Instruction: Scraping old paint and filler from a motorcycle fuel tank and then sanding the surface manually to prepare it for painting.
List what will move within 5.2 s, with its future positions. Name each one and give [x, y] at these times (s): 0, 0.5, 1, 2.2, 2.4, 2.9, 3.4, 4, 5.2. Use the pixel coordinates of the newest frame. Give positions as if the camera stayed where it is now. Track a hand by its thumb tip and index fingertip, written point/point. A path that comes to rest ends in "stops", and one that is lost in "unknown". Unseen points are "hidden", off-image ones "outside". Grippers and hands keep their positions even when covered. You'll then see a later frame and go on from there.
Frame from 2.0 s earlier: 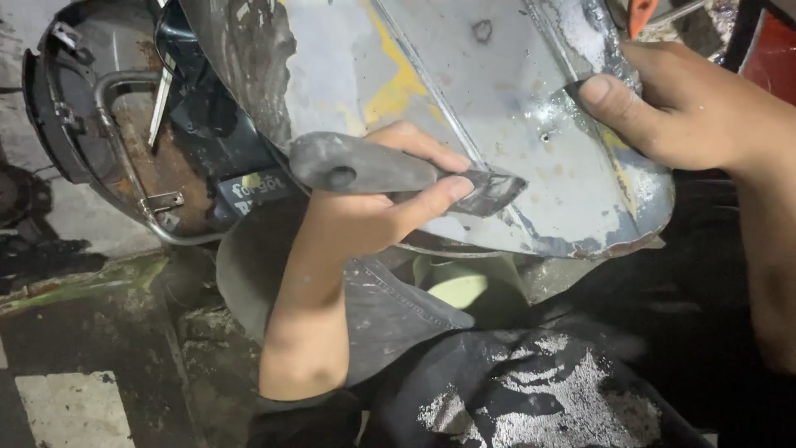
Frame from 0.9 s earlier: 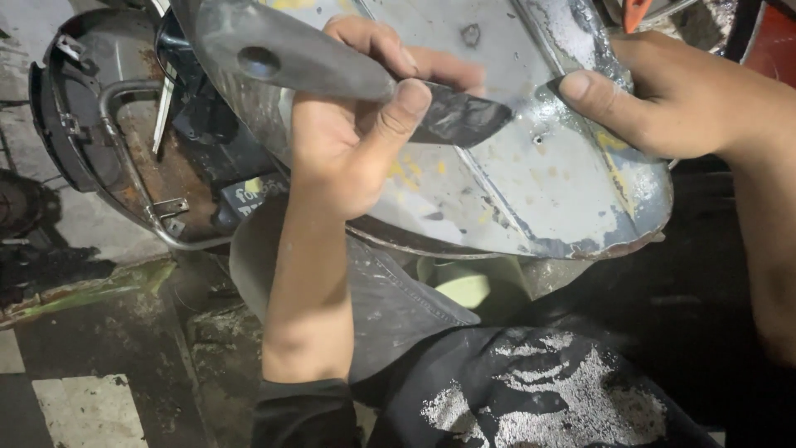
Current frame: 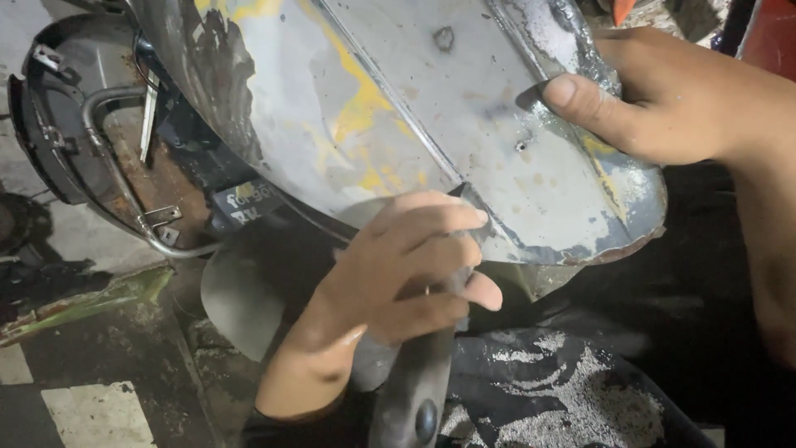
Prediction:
gray-handled paint scraper: [429, 336] [420, 331] [413, 328] [415, 327] [338, 289] [424, 353] [440, 347] [432, 343] [439, 349]
left hand: [493, 298]/[482, 285] [485, 265]/[475, 305] [483, 262]/[460, 308] [468, 301]/[466, 256] [436, 284]/[375, 264] [493, 287]/[472, 312] [503, 283]/[467, 305] [498, 278]/[462, 308] [491, 278]/[454, 318]
right hand: [566, 89]/[587, 96] [571, 89]/[622, 123] [577, 86]/[595, 98] [572, 83]/[611, 114] [578, 92]/[609, 115] [574, 98]/[610, 120] [571, 100]/[608, 121] [569, 97]/[583, 100] [569, 98]/[618, 130]

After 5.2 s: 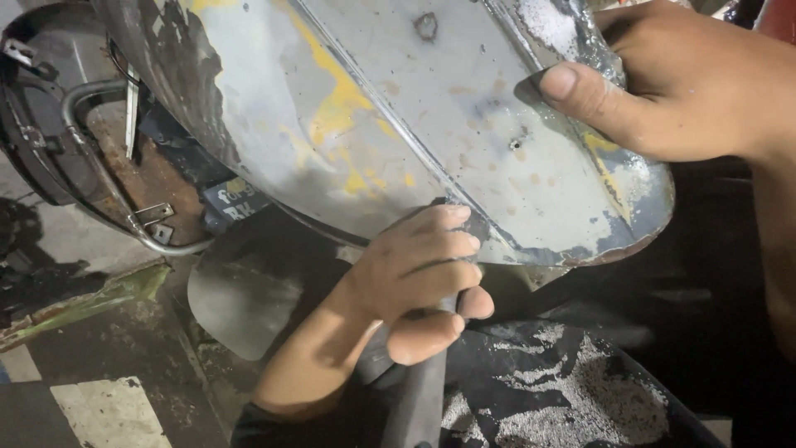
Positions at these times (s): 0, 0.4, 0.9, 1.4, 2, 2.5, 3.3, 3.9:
gray-handled paint scraper: [429, 355] [415, 339] [413, 348] [415, 339] [435, 359] [420, 345] [432, 358] [436, 355]
left hand: [484, 276]/[444, 323] [487, 282]/[434, 298] [484, 276]/[419, 301] [491, 295]/[464, 288] [500, 293]/[445, 317] [487, 300]/[454, 305] [496, 296]/[450, 314] [504, 298]/[453, 315]
right hand: [565, 77]/[619, 110] [561, 74]/[594, 84] [567, 77]/[612, 112] [571, 76]/[622, 112] [565, 75]/[591, 85] [567, 73]/[611, 96] [568, 72]/[611, 95] [567, 75]/[596, 87]

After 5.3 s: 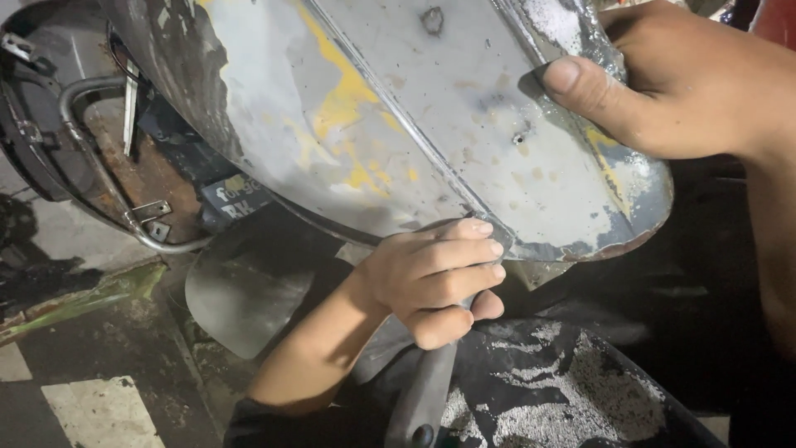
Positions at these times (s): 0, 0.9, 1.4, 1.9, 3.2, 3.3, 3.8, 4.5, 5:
gray-handled paint scraper: [438, 352] [445, 360] [409, 333] [357, 318] [415, 314] [405, 309] [406, 327] [416, 316] [407, 313]
left hand: [503, 297]/[460, 310] [511, 301]/[470, 319] [477, 317]/[459, 309] [439, 317]/[405, 289] [486, 281]/[444, 268] [478, 275]/[432, 265] [481, 310]/[460, 281] [483, 287]/[455, 268] [476, 281]/[454, 264]
right hand: [568, 73]/[604, 92] [563, 71]/[607, 91] [568, 73]/[627, 115] [571, 74]/[637, 115] [575, 67]/[590, 70] [571, 65]/[597, 78] [572, 75]/[635, 109] [569, 69]/[591, 74] [565, 65]/[603, 87]

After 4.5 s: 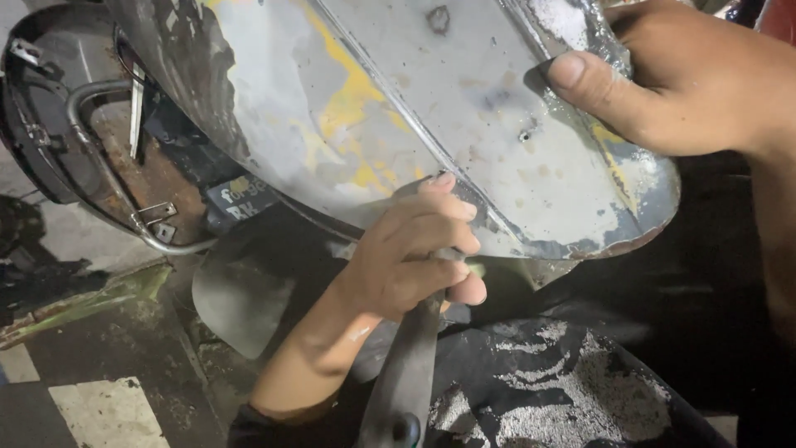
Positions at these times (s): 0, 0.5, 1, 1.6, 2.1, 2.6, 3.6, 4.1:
gray-handled paint scraper: [422, 315] [412, 312] [367, 293] [400, 315] [417, 324] [397, 317] [385, 303] [404, 320]
left hand: [488, 287]/[461, 267] [481, 280]/[460, 263] [442, 270]/[432, 269] [473, 275]/[456, 262] [485, 287]/[483, 256] [473, 274]/[451, 256] [467, 273]/[444, 256] [481, 281]/[456, 260]
right hand: [574, 71]/[596, 76] [570, 67]/[608, 88] [574, 77]/[624, 107] [573, 75]/[609, 97] [579, 78]/[631, 113] [568, 76]/[615, 102] [575, 72]/[618, 99] [572, 77]/[621, 108]

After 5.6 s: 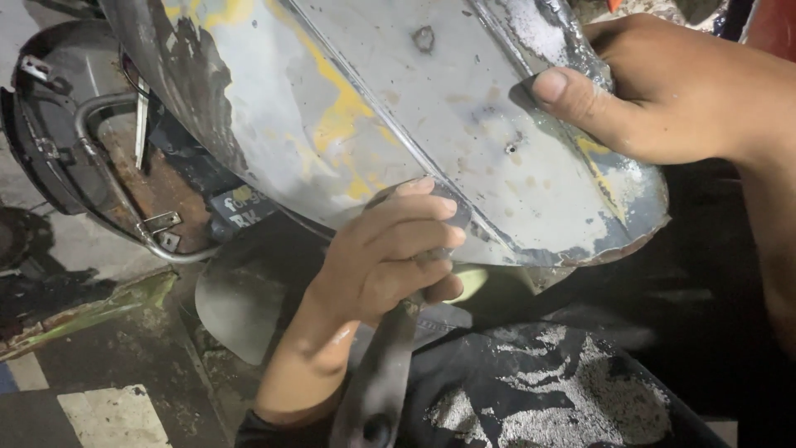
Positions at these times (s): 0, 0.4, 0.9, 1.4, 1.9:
gray-handled paint scraper: [399, 319] [391, 314] [221, 216] [208, 196] [486, 203]
left hand: [467, 276]/[444, 259] [467, 275]/[452, 258] [200, 225]/[250, 187] [269, 181]/[273, 176] [491, 97]/[491, 86]
right hand: [558, 80]/[625, 121] [557, 80]/[621, 118] [489, 209]/outside [493, 51]/[544, 15] [681, 178]/[564, 173]

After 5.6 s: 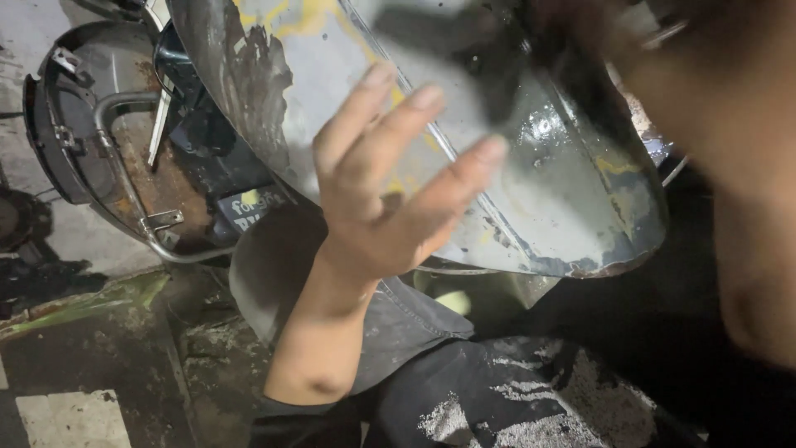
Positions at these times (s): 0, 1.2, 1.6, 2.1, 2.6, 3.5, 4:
gray metal motorcycle body part with yellow patches: [429, 121] [415, 119] [410, 117] [413, 115] [409, 108] [412, 117] [411, 116]
dark reddish sandpaper piece: hidden [443, 145] [464, 165] [452, 151] [438, 132] [486, 186] [487, 185]
left hand: [489, 135]/[494, 134] [501, 193]/[494, 162] [519, 214]/[504, 175] [509, 185]/[496, 164] [496, 167]/[484, 149] [530, 218]/[524, 201] [531, 228]/[517, 200]

